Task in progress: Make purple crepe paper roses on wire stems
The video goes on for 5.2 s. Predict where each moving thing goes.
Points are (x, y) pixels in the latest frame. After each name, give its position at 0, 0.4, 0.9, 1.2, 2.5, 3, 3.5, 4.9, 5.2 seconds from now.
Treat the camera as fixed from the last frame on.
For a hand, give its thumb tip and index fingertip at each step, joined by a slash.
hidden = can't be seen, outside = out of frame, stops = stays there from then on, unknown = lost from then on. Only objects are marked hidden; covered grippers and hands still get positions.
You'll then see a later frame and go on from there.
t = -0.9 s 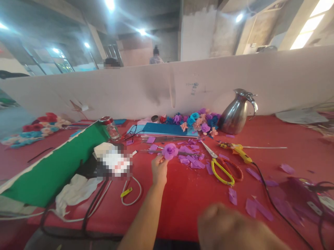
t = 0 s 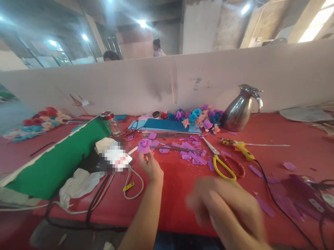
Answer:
purple crepe paper rose: (145, 146) (144, 147) (151, 146) (152, 146) hidden (154, 144) (155, 143) hidden (164, 146)
purple crepe paper petal: hidden hidden (165, 149) (165, 149) (164, 148) (163, 149) (165, 147) (175, 147) (176, 147)
left hand: (150, 149)/(148, 145) (148, 150)/(148, 150) (155, 148)/(155, 150) (155, 148)/(155, 151) unknown

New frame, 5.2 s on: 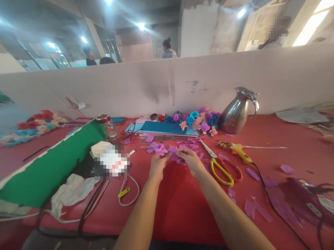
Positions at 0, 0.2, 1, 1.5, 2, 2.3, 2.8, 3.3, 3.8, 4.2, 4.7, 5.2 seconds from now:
purple crepe paper rose: (160, 150) (159, 149) (159, 151) (158, 152) (154, 152) (154, 152) (154, 152) (154, 151) (155, 151) stops
scissors with yellow and red handles: (219, 162) (219, 162) (219, 162) (217, 161) (209, 178) (202, 195) (196, 194) (196, 191) (196, 188) (199, 185) (198, 187) (200, 189)
left hand: (172, 153)/(168, 157) (172, 152)/(167, 156) (175, 155)/(170, 157) (172, 153)/(167, 156) (169, 152)/(162, 157) (168, 151)/(161, 157) (168, 150)/(161, 160) (167, 150)/(161, 156) (170, 152)/(164, 155) (174, 155)/(167, 152) (175, 155)/(168, 155) (175, 157)/(170, 154)
right hand: (176, 152)/(177, 154) (178, 150)/(179, 149) (187, 158)/(185, 155) (224, 172)/(222, 163) unknown

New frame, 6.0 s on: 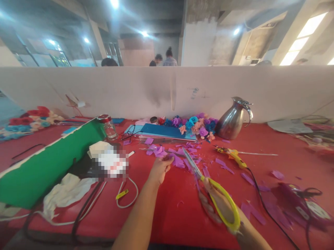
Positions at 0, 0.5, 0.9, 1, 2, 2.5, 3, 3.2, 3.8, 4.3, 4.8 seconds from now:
purple crepe paper rose: (160, 153) hidden hidden hidden (175, 149) (166, 146) (168, 147) (160, 155) (160, 159) stops
scissors with yellow and red handles: (207, 187) (211, 164) (186, 167) (184, 167) (182, 169) stops
yellow hot glue gun: (233, 154) (233, 154) (233, 154) (233, 154) (233, 154) (227, 150) (221, 146) (205, 161) (186, 174) stops
purple crepe paper petal: (175, 159) hidden hidden hidden (187, 158) (179, 154) (179, 157) (170, 168) (167, 174) stops
right hand: (203, 178)/(201, 194) (208, 164)/(211, 160) (188, 172)/(184, 163) (187, 172)/(183, 163) (193, 157)/(191, 158) unknown

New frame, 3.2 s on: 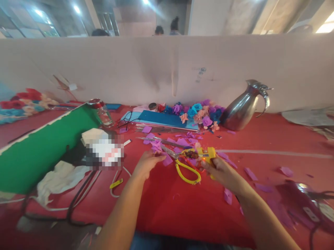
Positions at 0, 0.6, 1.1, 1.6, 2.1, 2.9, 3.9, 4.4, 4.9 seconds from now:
yellow hot glue gun: (206, 156) (184, 168) (183, 166) (185, 166) (181, 167) (185, 164) stops
left hand: (167, 155)/(163, 155) (163, 163)/(162, 163) (164, 163)/(162, 164) (163, 163)/(161, 165) (163, 164)/(162, 165) (163, 162)/(161, 163) stops
right hand: (199, 161)/(201, 166) (183, 173)/(184, 174) (184, 172)/(185, 172) (184, 172)/(187, 172) (182, 173)/(184, 173) (184, 169)/(186, 172) (187, 167)/(188, 166) (184, 167)/(186, 170) (184, 167)/(187, 169)

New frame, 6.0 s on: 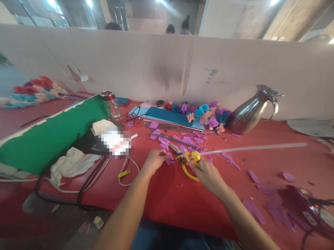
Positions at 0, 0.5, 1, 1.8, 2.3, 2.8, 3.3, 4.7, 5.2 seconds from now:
purple crepe paper rose: (164, 144) (163, 143) (163, 135) (179, 133) (176, 133) (175, 133) (174, 129) hidden (180, 135)
yellow hot glue gun: (192, 158) (205, 151) (231, 145) (232, 148) stops
purple crepe paper petal: (169, 158) (170, 158) (175, 149) (189, 142) (196, 138) (198, 137) stops
left hand: (169, 156)/(167, 158) (170, 156)/(168, 156) (174, 147)/(171, 145) (182, 138)/(179, 139) (179, 136)/(181, 135) (179, 137)/(178, 139) (183, 137)/(182, 136) unknown
right hand: (192, 162)/(193, 164) (202, 154)/(202, 162) (228, 145)/(231, 152) (191, 143)/(189, 146) (201, 136)/(199, 139) (204, 134)/(202, 137) (207, 134)/(204, 137) (199, 134)/(193, 136) (198, 134)/(191, 135)

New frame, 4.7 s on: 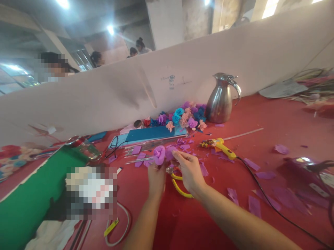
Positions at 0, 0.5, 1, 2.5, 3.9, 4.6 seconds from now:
right hand: (172, 152)/(169, 154) (170, 153)/(167, 155) (171, 153)/(168, 157) (167, 159)/(166, 159) stops

